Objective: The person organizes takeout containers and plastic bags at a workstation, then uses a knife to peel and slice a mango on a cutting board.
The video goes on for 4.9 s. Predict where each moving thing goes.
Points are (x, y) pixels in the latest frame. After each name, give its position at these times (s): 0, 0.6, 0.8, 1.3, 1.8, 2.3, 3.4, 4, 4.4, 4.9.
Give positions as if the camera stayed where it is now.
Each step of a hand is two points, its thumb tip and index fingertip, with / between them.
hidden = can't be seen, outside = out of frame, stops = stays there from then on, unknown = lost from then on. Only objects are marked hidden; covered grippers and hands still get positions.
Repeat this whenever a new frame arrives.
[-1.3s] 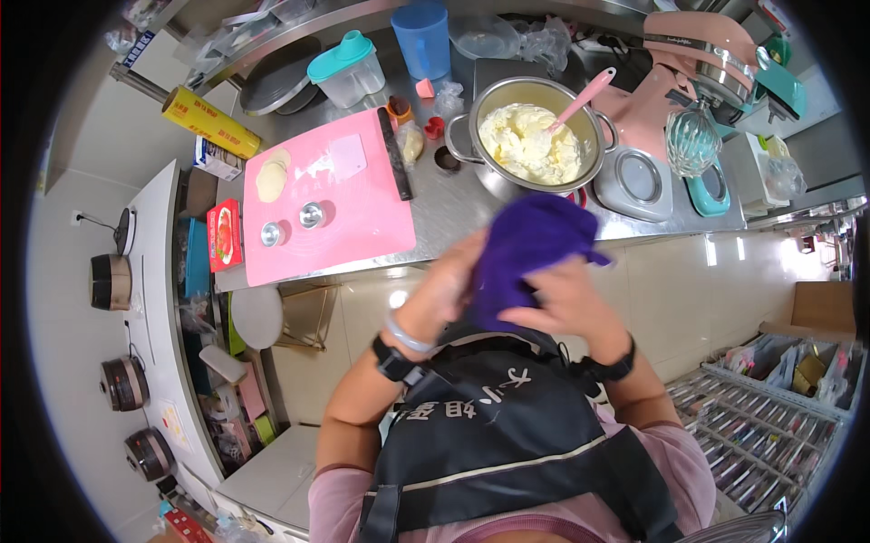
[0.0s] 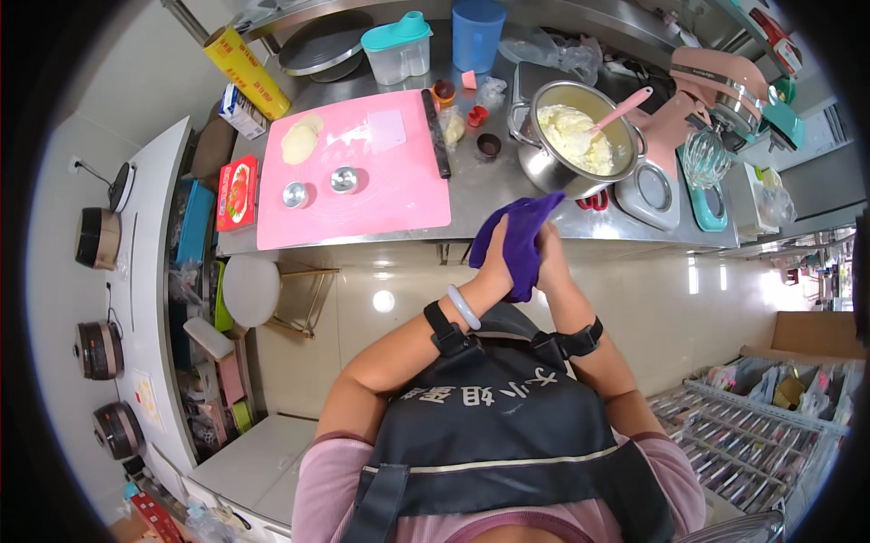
purple cloth: (518, 236) (625, 213) (607, 218) (607, 218) hidden hidden hidden hidden hidden hidden
left hand: (544, 237)/(545, 218) (526, 230)/(526, 232) (470, 226)/(461, 242) (396, 314)/(389, 311) (344, 442)/(345, 440) (410, 512)/(414, 507) outside outside outside outside
right hand: (527, 213)/(513, 210) (637, 201)/(633, 198) (606, 223)/(602, 234) (481, 255)/(479, 267) (337, 308)/(346, 305) (329, 476)/(331, 464) outside outside outside outside

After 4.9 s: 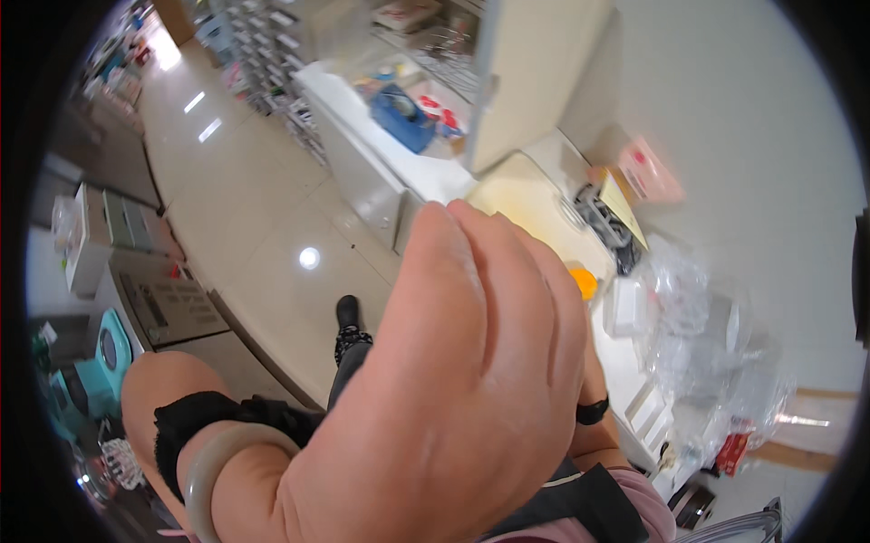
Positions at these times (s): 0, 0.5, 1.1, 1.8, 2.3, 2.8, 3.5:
small metal piping tip: (474, 211) (278, 213) hidden hidden hidden hidden hidden
left hand: (478, 282)/(504, 236) (140, 262)/(135, 222) (135, 172)/(130, 170) (112, 116)/(108, 116) (142, 55)/(142, 52) (165, 27)/(169, 21) (173, 18)/(181, 12)
right hand: (543, 298)/(537, 316) (258, 186)/(258, 200) (206, 87)/(206, 92) unknown

